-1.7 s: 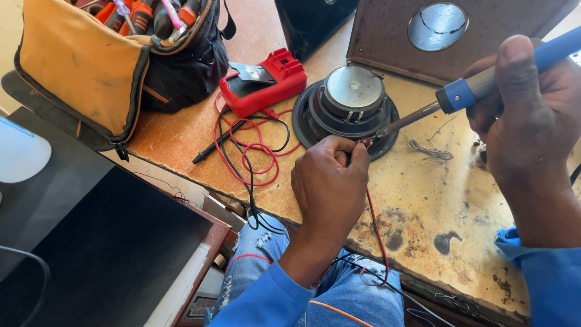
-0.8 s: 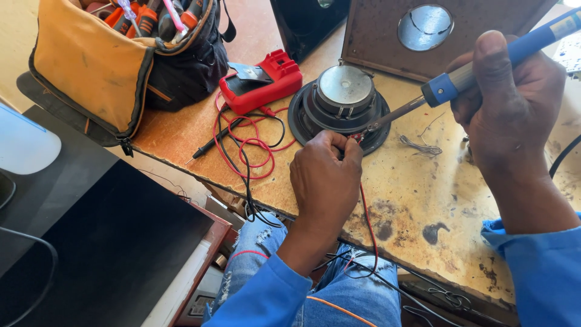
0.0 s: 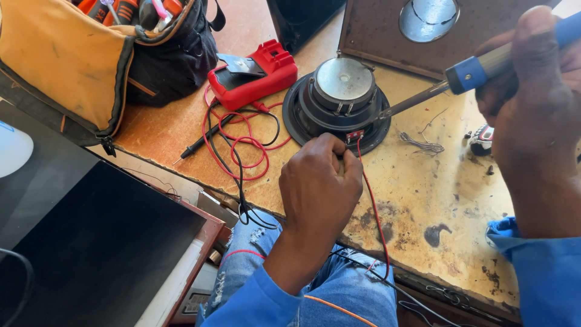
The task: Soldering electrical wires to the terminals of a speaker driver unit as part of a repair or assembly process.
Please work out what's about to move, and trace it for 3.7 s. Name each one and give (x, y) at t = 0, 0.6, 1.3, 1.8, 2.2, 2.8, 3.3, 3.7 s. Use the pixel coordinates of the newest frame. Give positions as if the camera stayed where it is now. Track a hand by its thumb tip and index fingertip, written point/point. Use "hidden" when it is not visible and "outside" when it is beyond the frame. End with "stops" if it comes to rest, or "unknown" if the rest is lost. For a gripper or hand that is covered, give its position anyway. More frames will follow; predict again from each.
blue soldering iron: (468, 75) (573, 32) (529, 52) (430, 104) (415, 107) (423, 95) stops
small coil of solder wire: (422, 144) (391, 141) (350, 137) (339, 143) stops
left hand: (347, 155)/(343, 159) (442, 140)/(437, 136) (340, 142)/(346, 143) (329, 150)/(331, 151) stops
right hand: (544, 15)/(487, 61) (563, 56)/(557, 33) (573, 37)/(547, 48) (475, 56)/(452, 82) (445, 68)/(435, 88) (461, 47)/(439, 85) (459, 48)/(437, 81) (455, 51)/(431, 86)

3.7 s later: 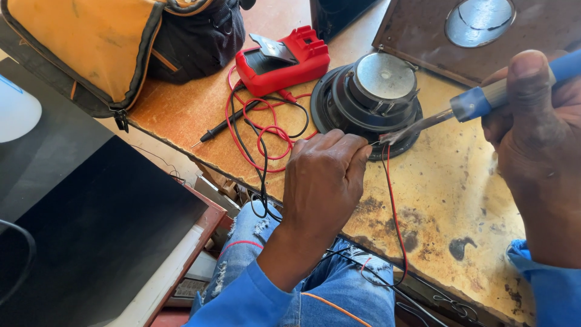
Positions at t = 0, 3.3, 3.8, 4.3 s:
blue soldering iron: (472, 104) (558, 70) (560, 67) (549, 72)
small coil of solder wire: (374, 144) (486, 148) stops
red and black speaker wire: (395, 218) (401, 224) (394, 224) (380, 222)
left hand: (366, 149)/(364, 154) (399, 163)/(385, 167) (400, 161)/(383, 145) (384, 143)/(385, 155)
right hand: (530, 59)/(482, 94) (566, 101)/(565, 108) (579, 92)/(565, 108) outside/(566, 79)

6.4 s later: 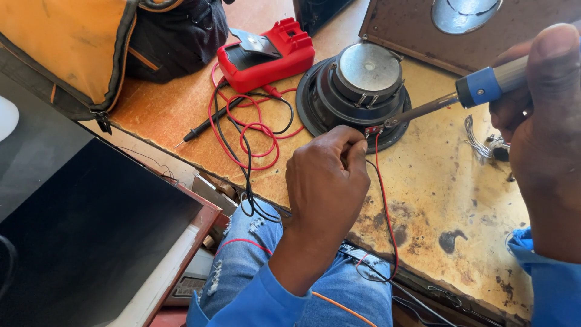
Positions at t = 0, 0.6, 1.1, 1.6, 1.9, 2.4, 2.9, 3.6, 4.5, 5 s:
blue soldering iron: (479, 87) (461, 92) (459, 92) (460, 89) (466, 88) (461, 88) (461, 89) (460, 87) (459, 89) (464, 88)
right hand: (559, 41)/(502, 69) (522, 46)/(476, 82) (517, 43)/(473, 79) (512, 43)/(469, 83) (522, 42)/(476, 77) (515, 42)/(468, 83) (511, 41)/(469, 82) (511, 39)/(477, 76) (507, 41)/(466, 82) (516, 40)/(476, 78)

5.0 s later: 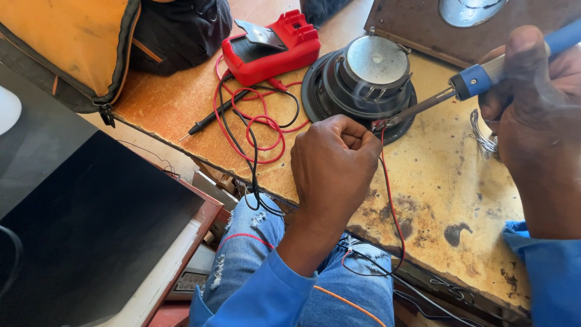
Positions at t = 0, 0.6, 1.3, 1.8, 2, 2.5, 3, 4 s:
blue soldering iron: (472, 82) (476, 80) (496, 74) (509, 70) (508, 72) (518, 68) (520, 67) (510, 70)
right hand: (527, 32)/(484, 72) (533, 33)/(485, 71) (564, 25)/(501, 69) outside/(512, 69) outside/(508, 71) outside/(527, 64) outside/(524, 66) outside/(516, 64)

